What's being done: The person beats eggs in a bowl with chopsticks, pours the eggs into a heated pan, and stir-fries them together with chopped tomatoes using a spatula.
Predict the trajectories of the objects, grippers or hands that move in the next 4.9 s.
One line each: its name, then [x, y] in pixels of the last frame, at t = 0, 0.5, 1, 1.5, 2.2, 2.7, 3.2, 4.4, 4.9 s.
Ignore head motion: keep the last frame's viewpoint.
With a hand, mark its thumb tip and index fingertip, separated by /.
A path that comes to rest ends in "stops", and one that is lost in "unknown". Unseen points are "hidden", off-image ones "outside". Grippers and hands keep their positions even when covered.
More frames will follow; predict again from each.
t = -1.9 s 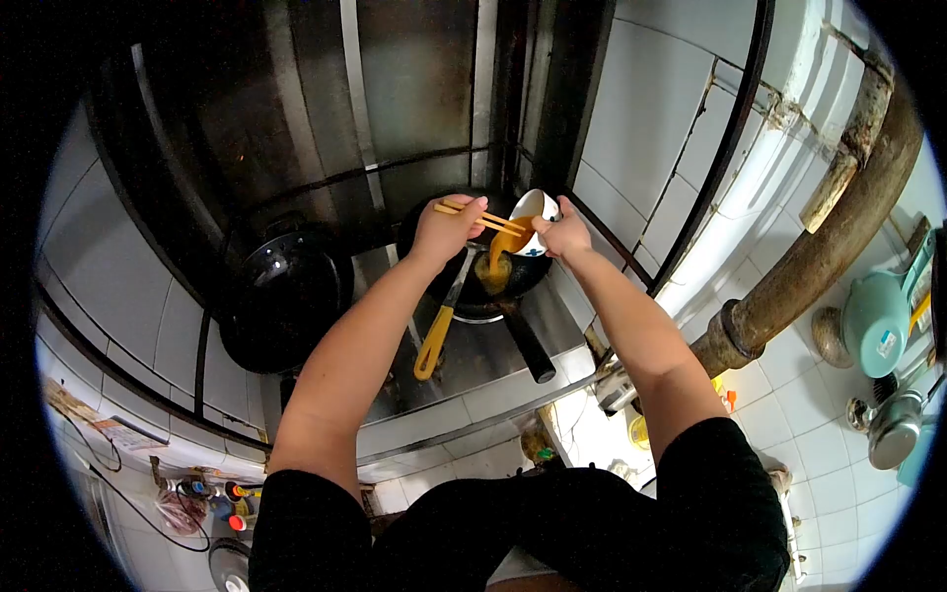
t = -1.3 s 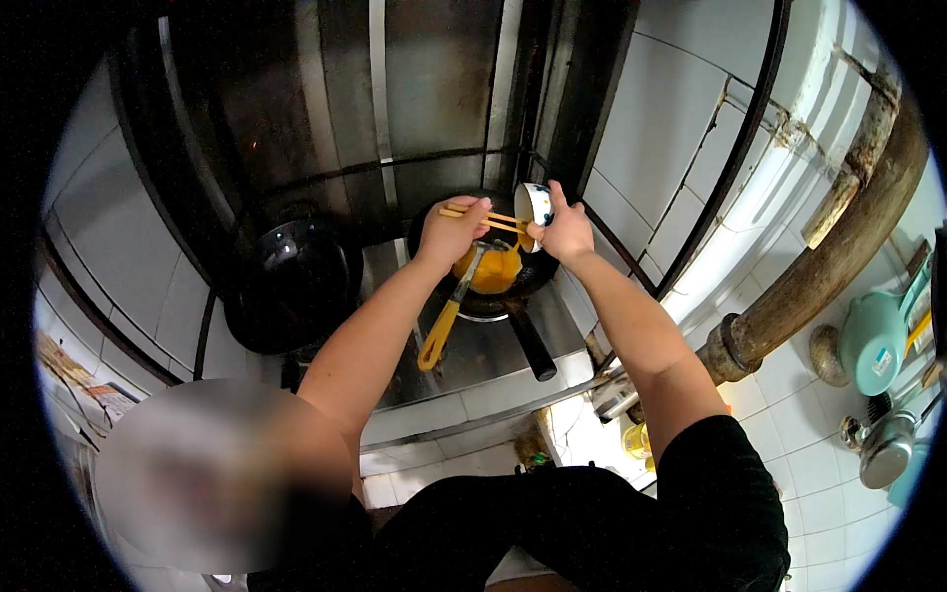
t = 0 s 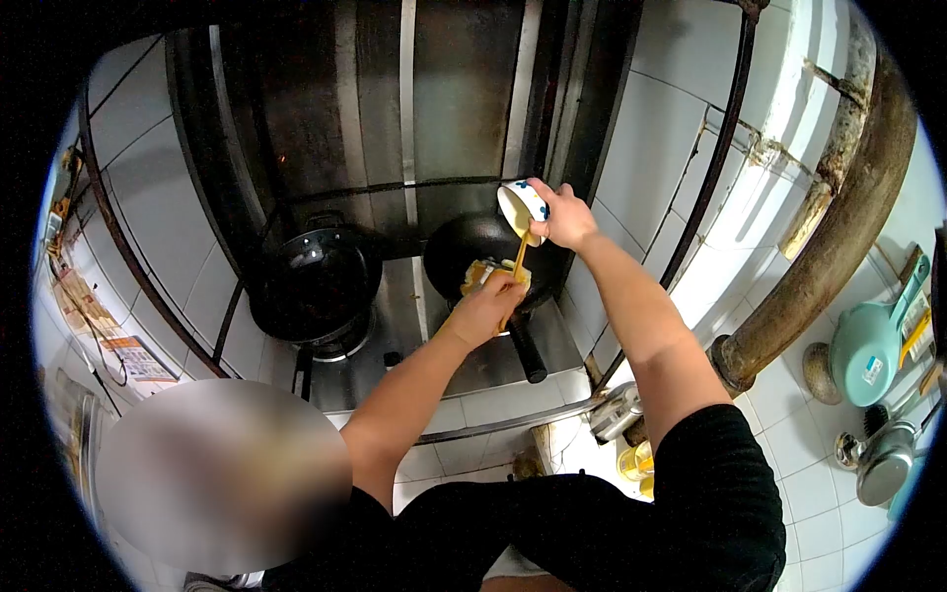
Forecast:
white bowl with blue pattern: [522, 210] [524, 206] [523, 218] [550, 262] [643, 520] [660, 560] [651, 558] stops
pair of wooden chopsticks: [518, 266] [513, 259] [490, 251] [467, 248] [616, 503] [643, 552] [642, 553] [667, 555] [674, 555]
left hand: [518, 303]/[523, 290] [504, 298]/[512, 284] [502, 247]/[502, 239] [489, 240]/[488, 235] [629, 510]/[632, 507] [660, 553]/[657, 553] [658, 554]/[654, 552] [687, 557]/[683, 558] [692, 559]/[687, 560]
right hand: [534, 226]/[532, 182] [535, 220]/[528, 177] [537, 240]/[528, 195] [563, 277]/[586, 257] [641, 538]/[655, 526] [652, 573]/[664, 566] [652, 570]/[657, 569] [749, 547]/[754, 541] [748, 549]/[753, 542]

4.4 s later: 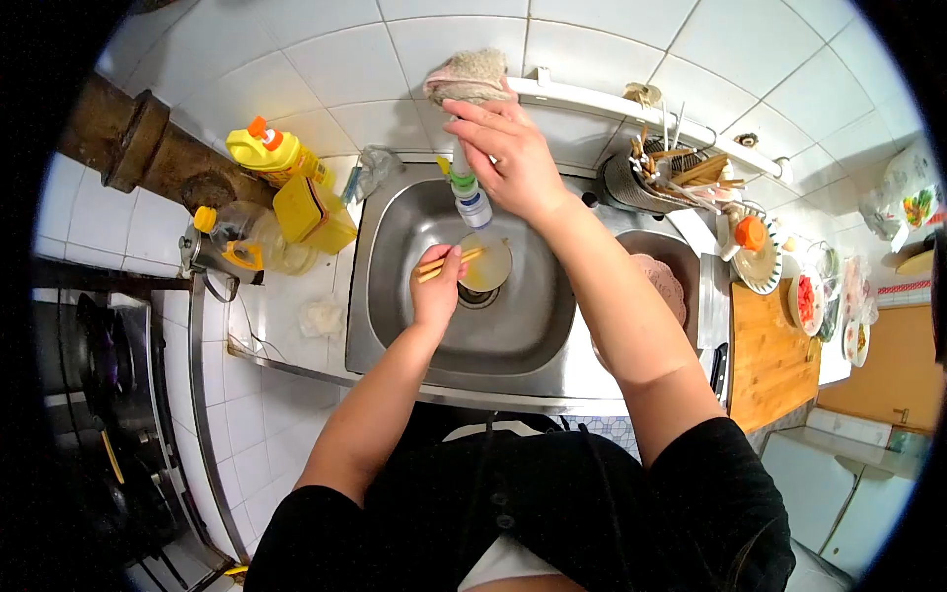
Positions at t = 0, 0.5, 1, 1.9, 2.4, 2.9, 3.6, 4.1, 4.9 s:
pair of wooden chopsticks: [450, 263] [434, 267] [486, 297] [447, 307] [449, 301] [468, 286] [451, 298] [451, 298] hidden
left hand: [455, 247]/[458, 251] [434, 259]/[439, 263] [490, 314]/[489, 308] [454, 311]/[454, 304] [455, 309]/[454, 301] [470, 295]/[472, 284] [435, 313]/[446, 293] [320, 361]/[316, 333] [109, 453]/[95, 441]
right hand: [470, 143]/[451, 128] [475, 146]/[454, 130] [474, 142]/[455, 133] [489, 206]/[486, 184] [464, 221]/[472, 199] [462, 223]/[469, 200] [482, 147]/[507, 86] [361, 259]/[351, 206] [92, 418]/[99, 407]

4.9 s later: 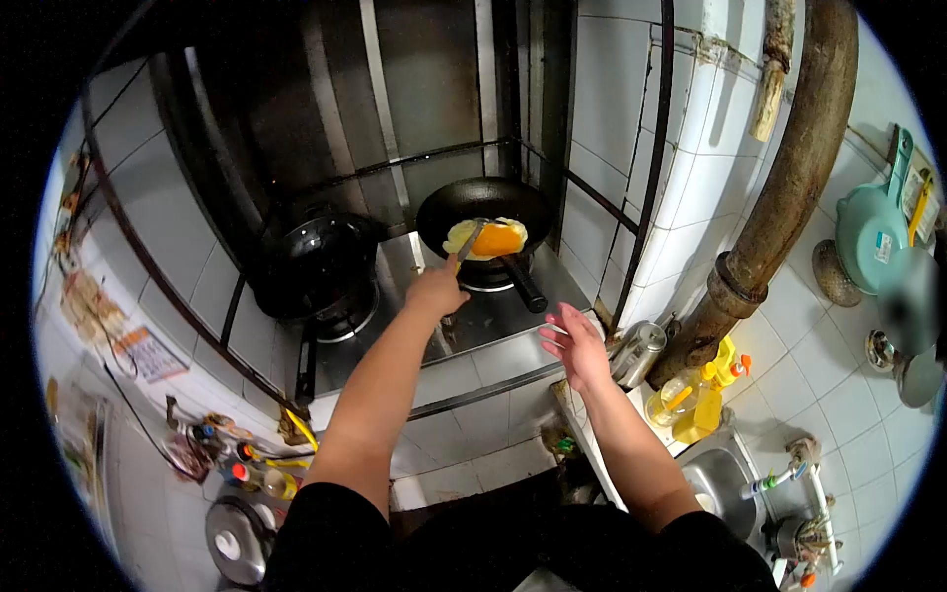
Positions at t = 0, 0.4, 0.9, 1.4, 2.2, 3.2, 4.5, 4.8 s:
metal ladle with yellow handle: [457, 260] [403, 225] [432, 233] [422, 227] [422, 226] [419, 232] [415, 247] [409, 248]
left hand: [462, 294]/[451, 259] [363, 245]/[385, 232] [406, 249]/[413, 240] [389, 246]/[402, 230] [393, 251]/[401, 239] [405, 231]/[408, 242] [380, 272]/[390, 251] [371, 273]/[380, 256]
right hand: [567, 310]/[558, 306] [544, 276]/[532, 285] [525, 290]/[533, 284] [520, 305]/[543, 283] [522, 306]/[544, 273] [531, 305]/[530, 272] [543, 299]/[534, 271] [542, 301]/[534, 271]

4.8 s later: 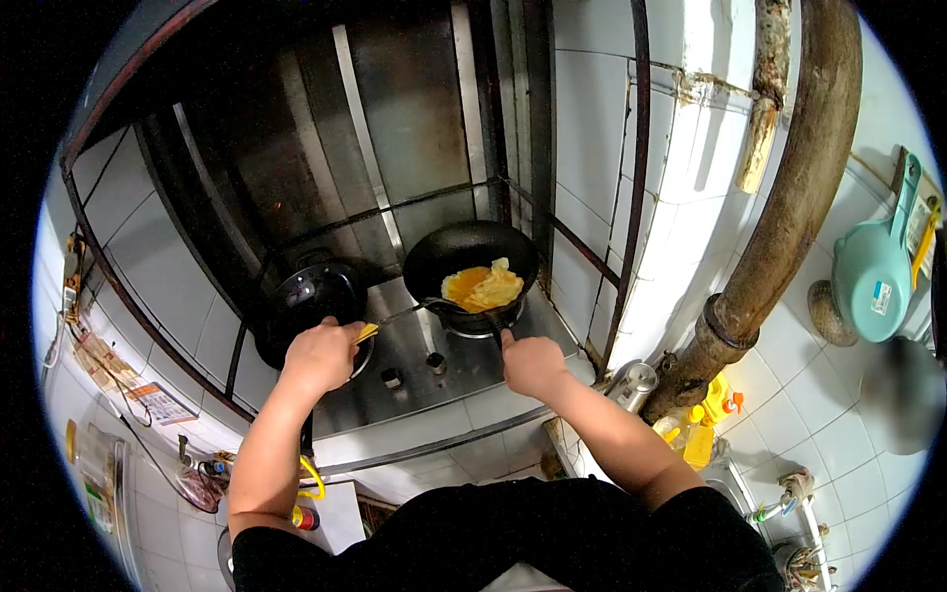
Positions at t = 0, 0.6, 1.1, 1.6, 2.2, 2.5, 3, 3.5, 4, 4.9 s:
metal ladle with yellow handle: [386, 321] [402, 315] [416, 270] [419, 290] [418, 297] [417, 314] [432, 277] [480, 263] [443, 258] [398, 257]
black frying pan: [471, 268] [470, 270] [471, 271] [469, 273] [473, 272] [471, 271] [472, 271] [491, 268] [490, 270] [482, 267]
left hand: [351, 350]/[359, 331] [366, 333]/[378, 319] [386, 301]/[396, 278] [387, 319]/[395, 302] [390, 320]/[398, 304] [387, 335]/[397, 318] [411, 308]/[417, 284] [460, 277]/[471, 268] [421, 253]/[417, 252] [346, 247]/[368, 244]
right hand: [518, 364]/[512, 332] [520, 362]/[514, 332] [520, 364]/[514, 333] [518, 361]/[513, 333] [516, 367]/[512, 331] [502, 347]/[505, 339] [510, 340]/[512, 340] [518, 345]/[524, 337] stops

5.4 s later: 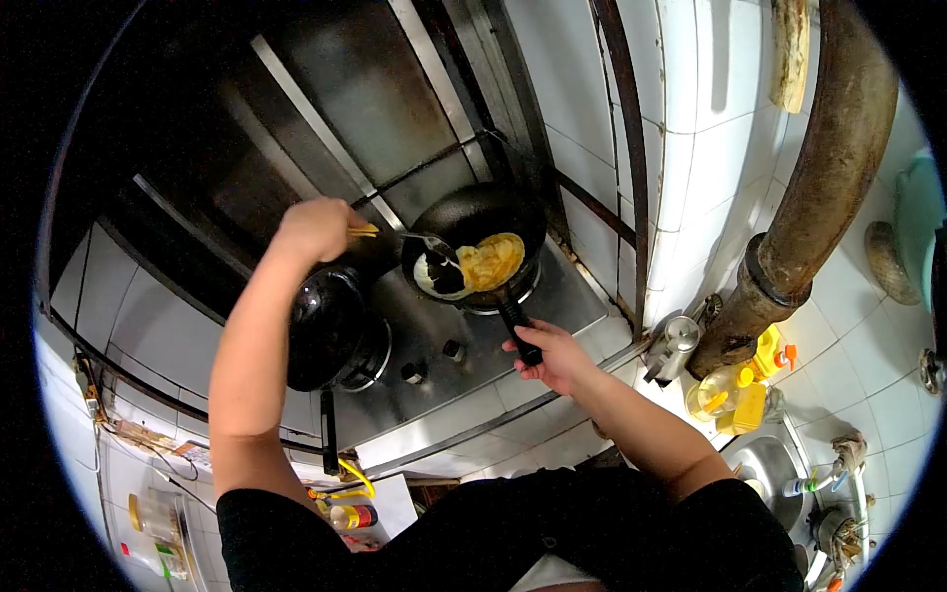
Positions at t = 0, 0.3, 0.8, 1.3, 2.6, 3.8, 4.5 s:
metal ladle with yellow handle: [389, 232] [376, 234] [386, 240] [378, 255] [385, 258] [365, 243] [371, 231]
left hand: [335, 234]/[354, 230] [333, 220]/[353, 218] [331, 236]/[362, 235] [324, 254]/[350, 244] [343, 267]/[361, 254] [317, 266]/[335, 248] [324, 236]/[336, 234]

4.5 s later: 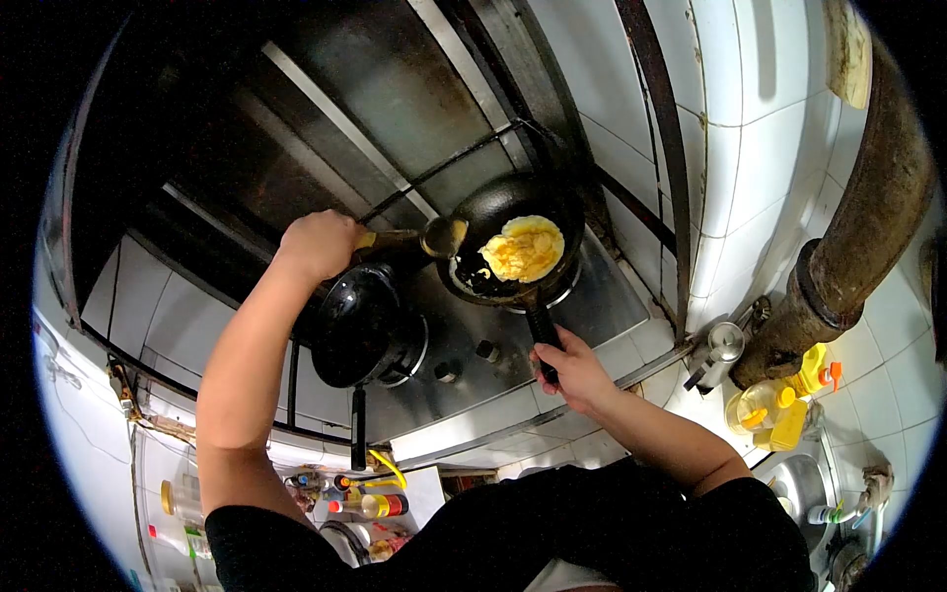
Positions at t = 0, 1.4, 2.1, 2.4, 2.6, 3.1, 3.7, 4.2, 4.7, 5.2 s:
metal ladle with yellow handle: [388, 238] [407, 253] [403, 236] [405, 238] [399, 217] [411, 247] [395, 258] [429, 277] [428, 284] [421, 281]
black frying pan: [511, 238] [513, 239] [515, 237] [514, 235] [514, 234] [503, 242] [471, 257] [476, 255] stops
yellow fried egg: [522, 249] [522, 249] [522, 249] [522, 249] [522, 249] [522, 249] [510, 243] [523, 236] [513, 223] [516, 261]
left hand: [339, 247]/[353, 243] [356, 247]/[357, 249] [361, 231]/[356, 227] [359, 232]/[356, 232] [330, 226]/[348, 218] [368, 259]/[391, 248] [356, 270]/[360, 267] [405, 283]/[406, 292] [408, 312]/[415, 304] [388, 326]/[390, 299]

